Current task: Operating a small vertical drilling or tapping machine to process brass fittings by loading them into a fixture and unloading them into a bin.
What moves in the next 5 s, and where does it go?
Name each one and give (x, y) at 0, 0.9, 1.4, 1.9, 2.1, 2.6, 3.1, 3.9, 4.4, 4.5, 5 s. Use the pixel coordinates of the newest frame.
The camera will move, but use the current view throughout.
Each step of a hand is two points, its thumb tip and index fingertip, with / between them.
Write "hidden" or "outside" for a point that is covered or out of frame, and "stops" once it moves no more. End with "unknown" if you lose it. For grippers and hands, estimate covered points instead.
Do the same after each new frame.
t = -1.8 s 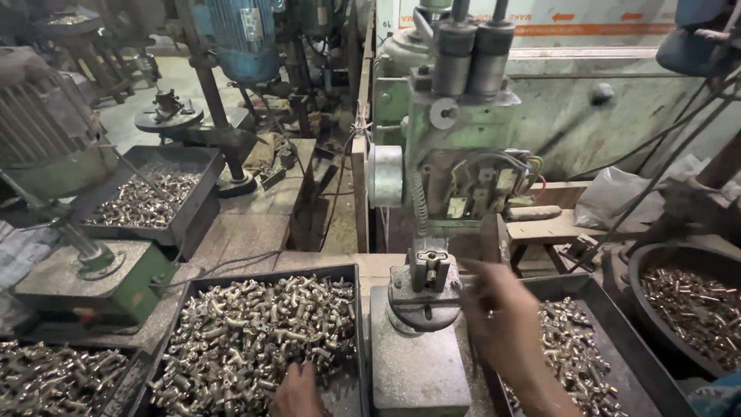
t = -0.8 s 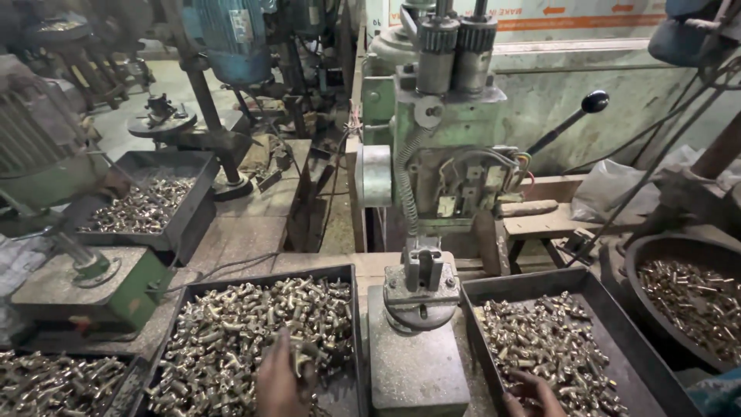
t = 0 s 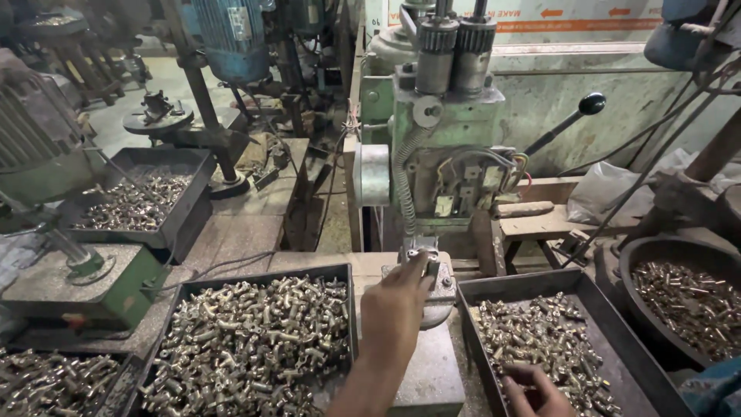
feed lever with black ball knob: (564, 124) (515, 228) (528, 241) (561, 125) (561, 125) (561, 125) (561, 125) (505, 224) (557, 125) stops
brass tee fitting: (426, 262) (420, 264) (420, 264) (454, 289) (537, 340) hidden hidden hidden hidden hidden hidden
brass tee fitting: hidden hidden hidden hidden hidden (365, 321) (421, 261) (418, 265) (418, 265) (415, 262) (526, 331)
left hand: (435, 284)/(425, 252) (325, 372)/(313, 361) (309, 394)/(305, 380) (310, 377)/(298, 374) (289, 366)/(283, 364) (358, 322)/(353, 300) (430, 301)/(420, 255) (317, 400)/(319, 392) (325, 400)/(323, 386) (326, 406)/(324, 388) (320, 403)/(309, 384)
right hand: (509, 381)/(510, 368) (509, 239)/(511, 232) (506, 257)/(502, 249) (456, 295)/(467, 265) (508, 348)/(531, 322) (494, 391)/(501, 375) (526, 312)/(534, 295) (491, 229)/(502, 217) (457, 287)/(461, 264) (427, 289)/(431, 259) (495, 339)/(515, 309)

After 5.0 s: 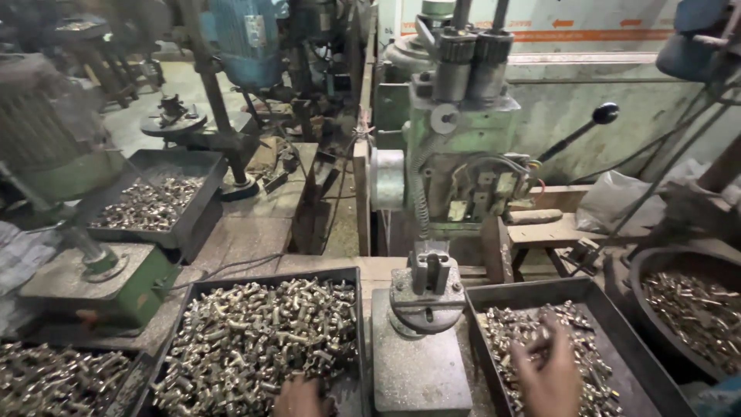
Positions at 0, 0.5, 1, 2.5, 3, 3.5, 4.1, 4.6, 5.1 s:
feed lever with black ball knob: (577, 133) (577, 133) (577, 133) (577, 133) (577, 133) (577, 133) (564, 141) (511, 230) (575, 129)
brass tee fitting: hidden (336, 336) (433, 263) (432, 268) hidden hidden hidden hidden hidden
brass tee fitting: hidden hidden hidden hidden (314, 368) (419, 292) (437, 262) (428, 267) (428, 267)
left hand: (329, 405)/(318, 385) (334, 338)/(329, 317) (443, 296)/(434, 255) (331, 398)/(332, 386) (317, 364)/(310, 356) (417, 298)/(416, 274) (428, 303)/(425, 270) (322, 411)/(316, 384) (312, 402)/(314, 389)
right hand: (506, 344)/(527, 315) (487, 394)/(497, 369) (504, 376)/(505, 360) (453, 293)/(457, 259) (545, 338)/(572, 311) (534, 351)/(542, 329) (578, 87)/(582, 81) (505, 235)/(502, 235) (474, 292)/(476, 268)

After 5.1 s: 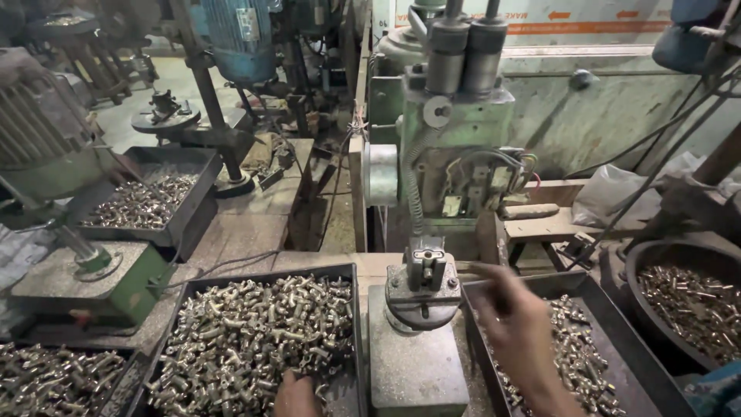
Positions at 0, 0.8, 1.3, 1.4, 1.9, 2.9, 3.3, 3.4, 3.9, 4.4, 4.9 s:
feed lever with black ball knob: (557, 110) (557, 110) (557, 110) (557, 110) (572, 159) (580, 123) (580, 123) (580, 123) (580, 123) (568, 148) (517, 222)
brass tee fitting: hidden (292, 349) (433, 257) (431, 259) (430, 260) (430, 260) (476, 296) (545, 306) hidden hidden hidden
brass tee fitting: hidden hidden hidden hidden hidden hidden (295, 379) (298, 380) (411, 290) (432, 260) (432, 260)
left hand: (310, 398)/(312, 385) (306, 343)/(306, 346) (438, 287)/(433, 258) (440, 294)/(433, 257) (375, 325)/(364, 304) (328, 388)/(319, 376) (286, 359)/(305, 361) (289, 354)/(316, 361) (422, 298)/(418, 279) (411, 304)/(404, 276) (321, 397)/(321, 382)
right hand: (473, 289)/(475, 264) (497, 399)/(513, 376) (500, 384)/(502, 368) (509, 368)/(508, 352) (573, 126)/(564, 140) (461, 282)/(468, 254) (489, 304)/(499, 276) (531, 318)/(547, 293) (563, 261)/(576, 233) (593, 105)/(577, 104) (508, 226)/(508, 225)

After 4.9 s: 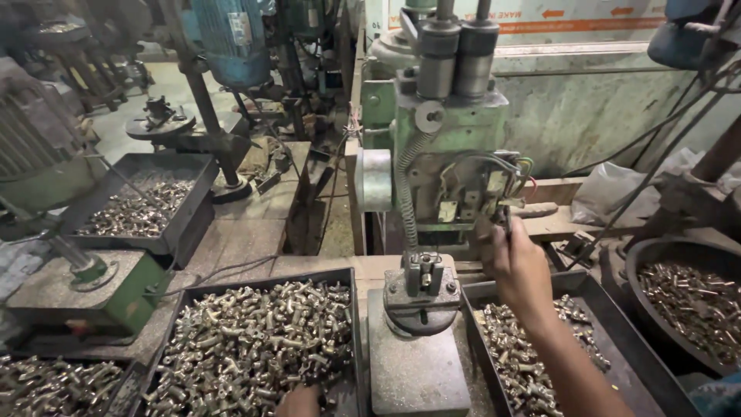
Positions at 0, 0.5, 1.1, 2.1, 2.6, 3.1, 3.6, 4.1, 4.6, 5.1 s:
feed lever with black ball knob: (508, 226) (562, 129) (562, 129) (509, 227) (535, 182) (566, 130) (566, 130) (566, 130) (538, 210) (506, 226)
brass tee fitting: hidden hidden (418, 280) (423, 270) (423, 270) (510, 314) hidden hidden hidden hidden
brass tee fitting: hidden hidden hidden hidden hidden hidden (386, 315) (425, 262) (423, 272) (423, 272)
left hand: (318, 404)/(317, 389) (320, 390)/(311, 377) (419, 307)/(417, 289) (328, 403)/(325, 382) (317, 409)/(315, 392) (278, 375)/(277, 368) (378, 317)/(377, 301) (432, 300)/(423, 260) (339, 367)/(332, 346) outside/(329, 400)
right hand: (500, 229)/(500, 228) (447, 290)/(452, 260) (569, 268)/(597, 245) (502, 235)/(502, 239) (486, 281)/(486, 264) (492, 324)/(514, 293) (486, 391)/(499, 363) (537, 292)/(545, 277) (545, 216)/(542, 212) (497, 235)/(498, 233)

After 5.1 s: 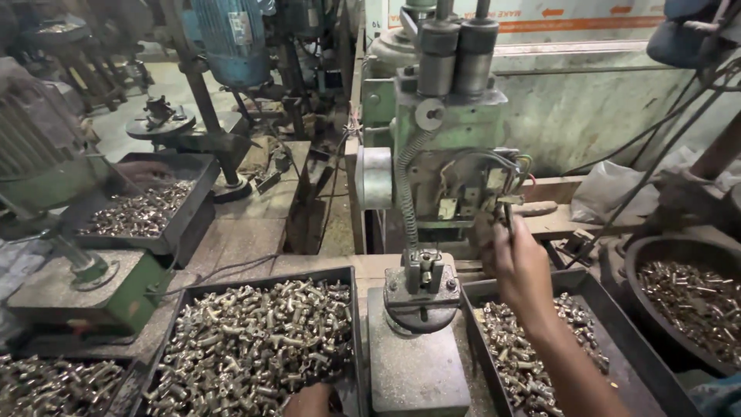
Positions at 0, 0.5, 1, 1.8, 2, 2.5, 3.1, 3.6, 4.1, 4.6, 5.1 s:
feed lever with black ball knob: (508, 222) (569, 127) (569, 127) (562, 131) (544, 205) (504, 222) (577, 122) (577, 122) (577, 122) (561, 135) (507, 225)
brass tee fitting: hidden (315, 373) (366, 337) (432, 254) (424, 268) (424, 268) (428, 263) hidden hidden hidden hidden
brass tee fitting: hidden hidden hidden hidden hidden hidden hidden (312, 363) (435, 258) (425, 263) (425, 263)
left hand: (338, 416)/(330, 396) (309, 374)/(313, 363) (357, 342)/(355, 323) (428, 305)/(423, 267) (349, 349)/(338, 325) (324, 399)/(324, 357) (334, 402)/(332, 376) (311, 364)/(312, 347) (443, 284)/(436, 257) (347, 349)/(338, 330) (319, 399)/(319, 391)
right hand: (499, 231)/(500, 230) (432, 288)/(431, 256) (430, 285)/(427, 256) (585, 70)/(571, 77) (554, 213)/(547, 206) (492, 228)/(495, 228) (432, 290)/(433, 261) (490, 382)/(510, 354) (510, 365)/(519, 345) (593, 74)/(585, 71) (497, 234)/(505, 232)

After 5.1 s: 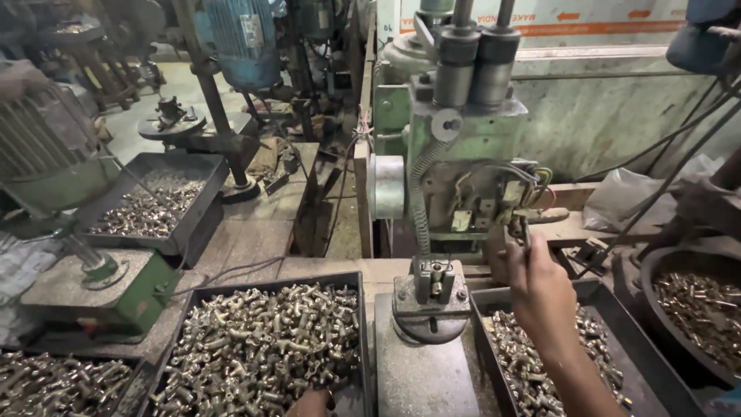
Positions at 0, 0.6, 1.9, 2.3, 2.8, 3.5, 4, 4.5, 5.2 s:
feed lever with black ball knob: (524, 236) (594, 137) (594, 137) (594, 137) (594, 137) (572, 209) (526, 233) (592, 140) (592, 140)
brass tee fitting: hidden hidden hidden (355, 345) (446, 267) (444, 276) (444, 276) (444, 278) hidden
left hand: (328, 405)/(327, 397) (326, 404)/(328, 391) (341, 371)/(330, 354) (346, 342)/(347, 340) (455, 293)/(447, 280) (355, 356)/(348, 338) (342, 397)/(334, 369) (328, 400)/(324, 389) (418, 333)/(412, 318)
right hand: (514, 246)/(522, 243) (457, 297)/(462, 265) (512, 401)/(518, 384) (511, 402)/(512, 392) (520, 400)/(521, 390) (588, 205)/(576, 214) (513, 240)/(518, 242) (445, 296)/(447, 266) (560, 360)/(576, 339)

